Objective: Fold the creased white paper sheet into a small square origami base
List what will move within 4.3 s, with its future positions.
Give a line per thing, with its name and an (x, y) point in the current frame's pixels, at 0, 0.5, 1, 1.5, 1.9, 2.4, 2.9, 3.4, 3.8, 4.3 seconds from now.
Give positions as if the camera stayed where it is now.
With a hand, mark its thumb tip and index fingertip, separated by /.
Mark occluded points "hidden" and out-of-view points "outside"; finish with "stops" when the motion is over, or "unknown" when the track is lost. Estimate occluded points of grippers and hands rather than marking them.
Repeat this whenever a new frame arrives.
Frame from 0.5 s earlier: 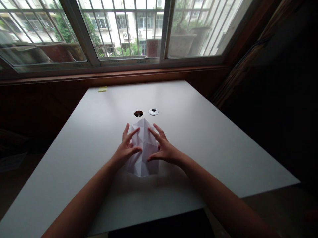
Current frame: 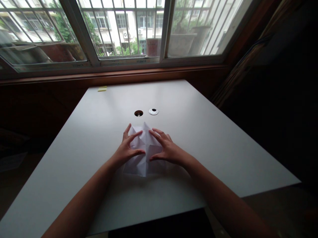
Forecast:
creased white paper sheet: (144, 149) (144, 150) (144, 151) (144, 150) (145, 151) (144, 152) (141, 153) (141, 150) (137, 147) (137, 149)
left hand: (144, 153)/(142, 133) (145, 155)/(144, 136) (144, 156)/(140, 130) (146, 156)/(145, 135) (146, 155)/(147, 136) (145, 152)/(145, 138) (143, 146)/(138, 130) (140, 140)/(122, 124) (134, 135)/(136, 127) (134, 140)/(142, 136)
right hand: (151, 161)/(150, 131) (149, 163)/(148, 133) (148, 162)/(150, 132) (148, 162)/(150, 131) (147, 161)/(148, 132) (148, 154)/(147, 135) (150, 150)/(147, 134) stops

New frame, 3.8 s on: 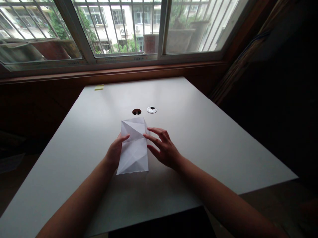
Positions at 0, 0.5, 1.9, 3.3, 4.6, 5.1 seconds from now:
creased white paper sheet: (134, 147) (135, 148) (137, 151) (144, 146) (144, 143) (145, 142)
left hand: (131, 135)/(133, 126) (131, 139)/(140, 135) (130, 133)/(129, 125) (142, 147)/(140, 133) unknown
right hand: (149, 147)/(144, 134) (150, 147)/(144, 135) (149, 157)/(140, 145) (149, 152)/(144, 135) (152, 145)/(152, 130) (151, 144)/(151, 131)

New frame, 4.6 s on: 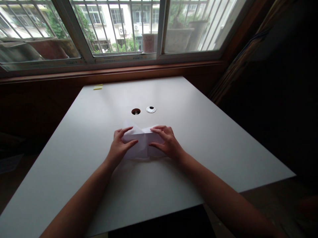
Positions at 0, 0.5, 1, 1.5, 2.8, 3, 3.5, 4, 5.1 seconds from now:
creased white paper sheet: (143, 143) (144, 142) (143, 142) (144, 145) (137, 145) (137, 146) (137, 147) (139, 147) (137, 152)
right hand: (151, 144)/(151, 129) (151, 144)/(151, 131) (148, 145)/(150, 127) (148, 146)/(147, 129) (150, 145)/(148, 133) (149, 146)/(147, 133) (148, 146)/(145, 134) (148, 146)/(145, 134) (144, 151)/(144, 131)

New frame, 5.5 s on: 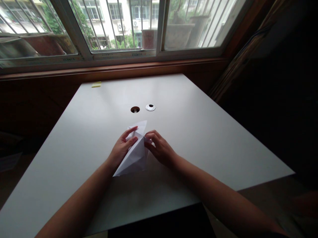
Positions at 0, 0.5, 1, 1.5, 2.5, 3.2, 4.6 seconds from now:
creased white paper sheet: (136, 150) (134, 150) (134, 147) (135, 147) (138, 143) (136, 142) (140, 133)
left hand: (138, 137)/(137, 127) (139, 137)/(136, 126) (137, 137)/(130, 123) (138, 139)/(128, 122) (139, 138)/(132, 125) (139, 140)/(132, 125) (133, 139)/(125, 120)
right hand: (145, 144)/(144, 140) (144, 149)/(146, 130) (141, 158)/(147, 124) (143, 152)/(146, 127) (149, 139)/(146, 137) (144, 150)/(142, 133) (162, 134)/(157, 131)

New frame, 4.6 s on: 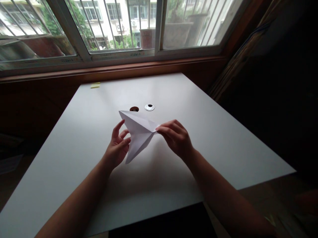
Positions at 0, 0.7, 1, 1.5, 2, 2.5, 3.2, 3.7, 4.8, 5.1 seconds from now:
creased white paper sheet: (139, 133) (133, 138) (138, 137) (141, 139) (143, 139) (139, 142) (131, 137) (133, 133) (138, 141) (136, 142)
left hand: (131, 139)/(123, 120) (130, 141)/(126, 130) (132, 140)/(130, 132) (136, 140)/(135, 136) (135, 141)/(133, 139) (132, 140)/(132, 140) (126, 140)/(127, 138) (125, 139)/(125, 138) (130, 140)/(129, 138) (129, 139)/(129, 137)
right hand: (161, 134)/(155, 131) (150, 141)/(144, 138) (147, 141)/(142, 139) (146, 141)/(142, 140) (142, 143)/(138, 141) (145, 141)/(138, 142) (148, 144)/(139, 142) (145, 144)/(137, 141) (140, 137)/(137, 136) (135, 138)/(133, 137)

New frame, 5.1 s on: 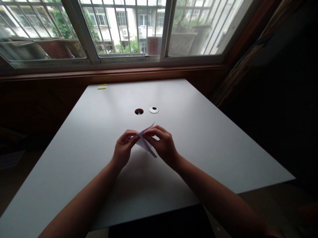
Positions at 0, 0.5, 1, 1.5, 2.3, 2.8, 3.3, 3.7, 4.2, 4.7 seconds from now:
creased white paper sheet: (146, 140) (142, 143) (142, 146) (143, 140) (143, 131) (144, 129) (143, 133) stops
left hand: (139, 137)/(138, 135) (140, 138)/(141, 134) (139, 139)/(141, 137) (141, 140)/(141, 136) (135, 136)/(126, 121) (135, 136)/(132, 131) (137, 138)/(136, 134) (137, 138)/(137, 135) (136, 136)/(136, 134) (134, 135)/(132, 131)
right hand: (145, 137)/(143, 135) (144, 139)/(143, 136) (146, 141)/(146, 141) (149, 140)/(146, 136) (150, 139)/(152, 129) (155, 137)/(158, 127) (158, 131)/(157, 134) (159, 131)/(161, 134) (165, 124)/(163, 124) (155, 139)/(155, 126)

